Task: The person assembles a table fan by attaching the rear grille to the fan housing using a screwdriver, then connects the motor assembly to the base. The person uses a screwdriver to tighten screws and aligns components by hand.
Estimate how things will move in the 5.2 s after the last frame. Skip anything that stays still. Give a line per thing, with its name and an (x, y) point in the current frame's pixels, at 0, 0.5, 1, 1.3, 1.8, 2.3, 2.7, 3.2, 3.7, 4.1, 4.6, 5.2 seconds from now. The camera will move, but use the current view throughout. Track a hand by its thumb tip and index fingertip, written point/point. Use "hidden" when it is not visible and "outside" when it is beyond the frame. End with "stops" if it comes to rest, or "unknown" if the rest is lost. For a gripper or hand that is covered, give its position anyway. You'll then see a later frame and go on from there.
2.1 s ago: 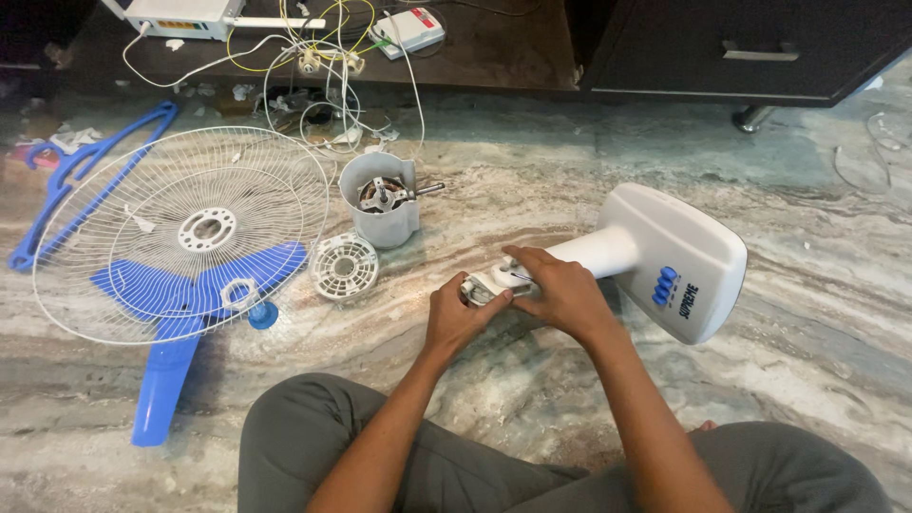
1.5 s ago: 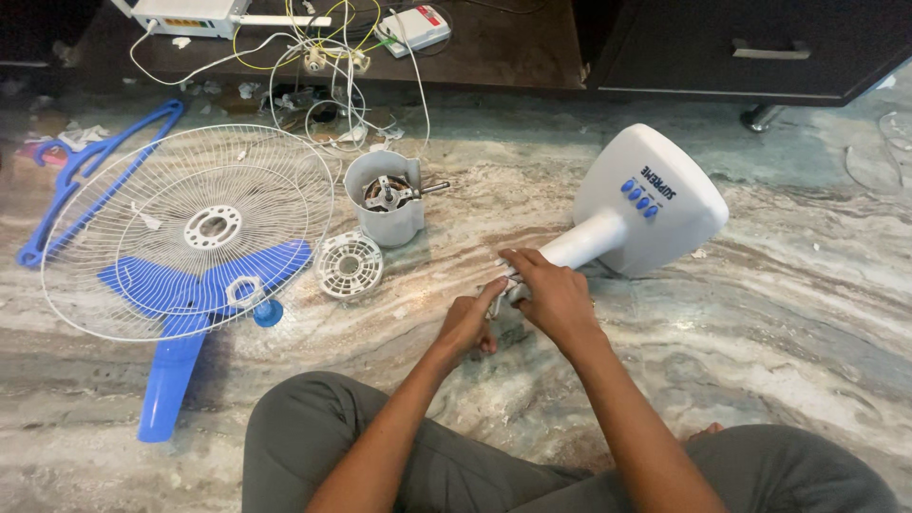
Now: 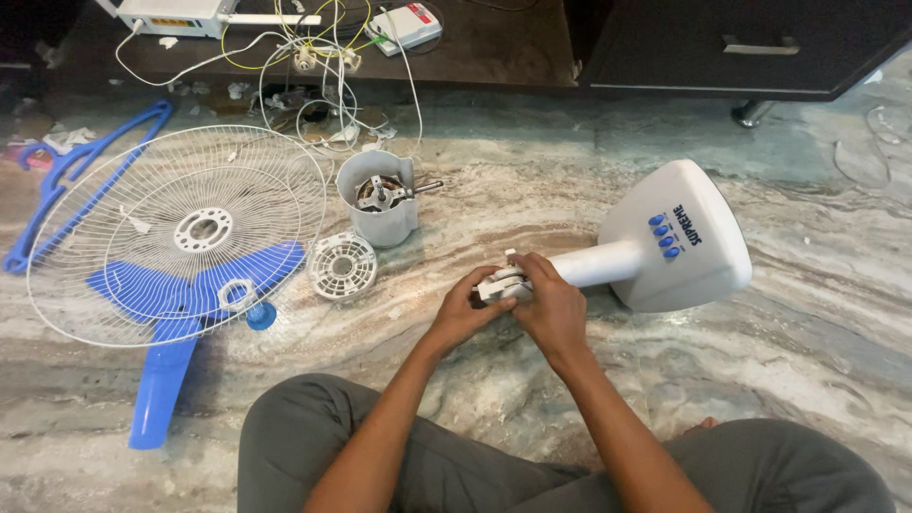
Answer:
white fan base with stand column: (637, 252) (649, 311) (645, 322) (651, 320) stops
left hand: (514, 304)/(504, 274) (488, 319)/(507, 278) (482, 311)/(501, 273) (480, 313)/(501, 272) (480, 307)/(501, 272) stops
right hand: (515, 298)/(514, 254) (542, 299)/(529, 252) (519, 293)/(508, 275) (532, 308)/(538, 282) (546, 299)/(537, 287) (549, 294)/(544, 279) (542, 304)/(537, 295) (550, 291)/(538, 269) (539, 298)/(526, 267) (522, 285)/(540, 286) (514, 291)/(523, 274) (518, 296)/(515, 249)

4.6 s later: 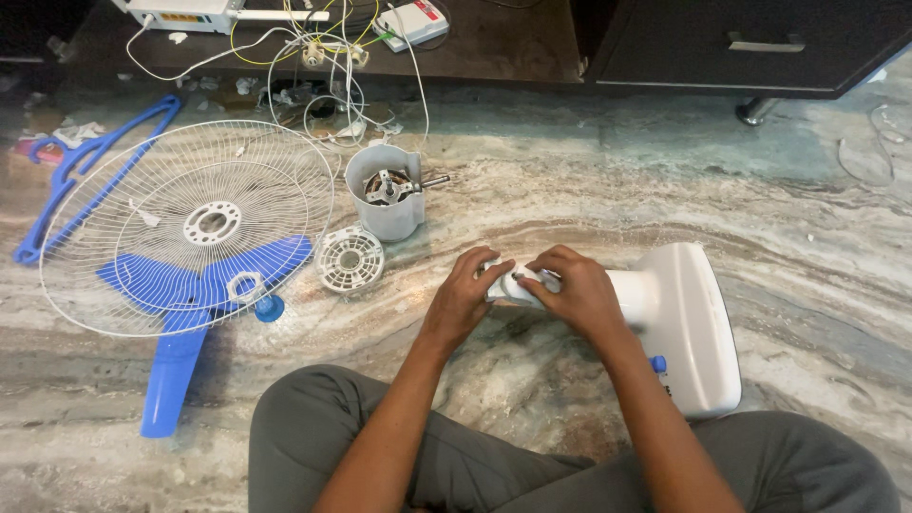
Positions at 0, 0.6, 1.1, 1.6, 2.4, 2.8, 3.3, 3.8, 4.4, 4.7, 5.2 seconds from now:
right hand: (520, 283)/(529, 266) (524, 288)/(522, 241) (524, 293)/(514, 238) (524, 292)/(518, 227) (529, 294)/(525, 267) (512, 276)/(535, 271) (513, 275)/(522, 257) (511, 296)/(517, 260) (505, 275)/(523, 249) (504, 277)/(521, 254) (506, 282)/(526, 269)

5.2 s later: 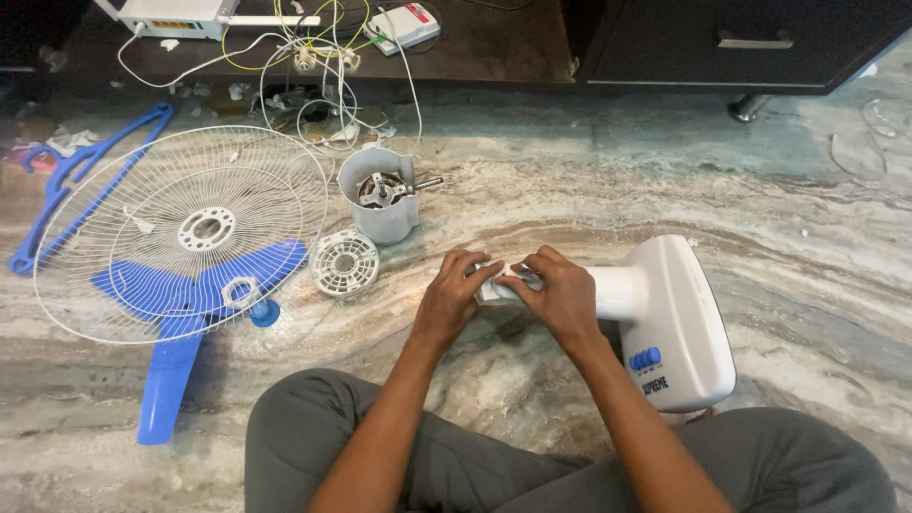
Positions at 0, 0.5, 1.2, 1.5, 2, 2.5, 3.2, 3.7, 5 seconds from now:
white fan base with stand column: (641, 305) (645, 298) (635, 257) (635, 260) (628, 270) (624, 270) (625, 269) (634, 265) (642, 261)
fan motor in grey housing: (379, 195) (379, 195) (379, 195) (379, 195) (379, 195) (379, 195) (379, 195) (377, 194) (401, 241)
left hand: (474, 295)/(500, 263) (481, 303)/(491, 265) (502, 290)/(487, 272) (499, 280)/(484, 262) (481, 250)/(474, 260) (477, 254)/(472, 267) (482, 251)/(471, 259) (408, 206)/(351, 168) (398, 210)/(395, 217)
right hand: (499, 283)/(519, 270) (524, 314)/(522, 266) (507, 305)/(514, 256) (503, 298)/(510, 251) (492, 291)/(501, 249) (494, 295)/(500, 252) (494, 288)/(502, 248) (504, 289)/(518, 253) (511, 294)/(520, 255)

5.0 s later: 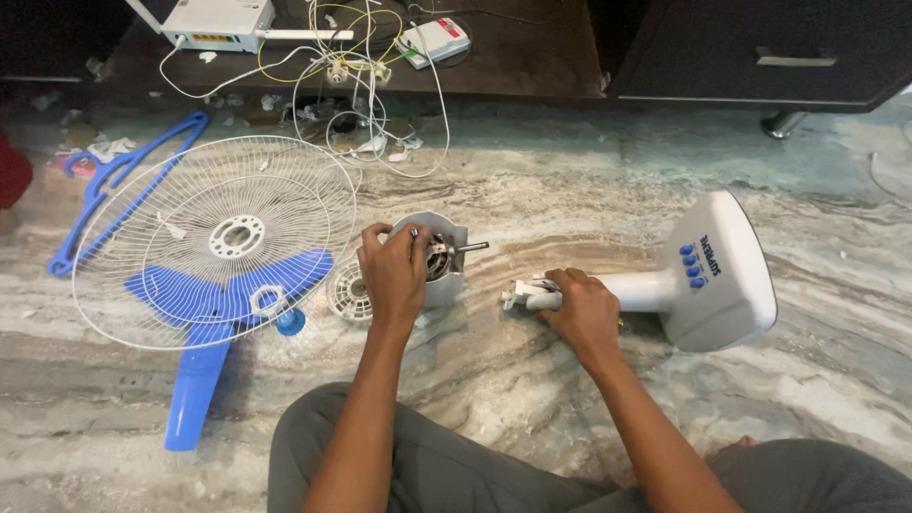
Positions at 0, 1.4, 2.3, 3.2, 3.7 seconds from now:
white fan base with stand column: (677, 285) (690, 288) (671, 275) stops
left hand: (427, 230)/(423, 237) (439, 245)/(427, 226) (424, 232)/(427, 239) (418, 230)/(422, 239) (425, 232)/(427, 242)
right hand: (538, 315)/(548, 276) (551, 302)/(558, 267) (530, 281)/(546, 243) (528, 290)/(541, 249) (532, 289)/(544, 250)

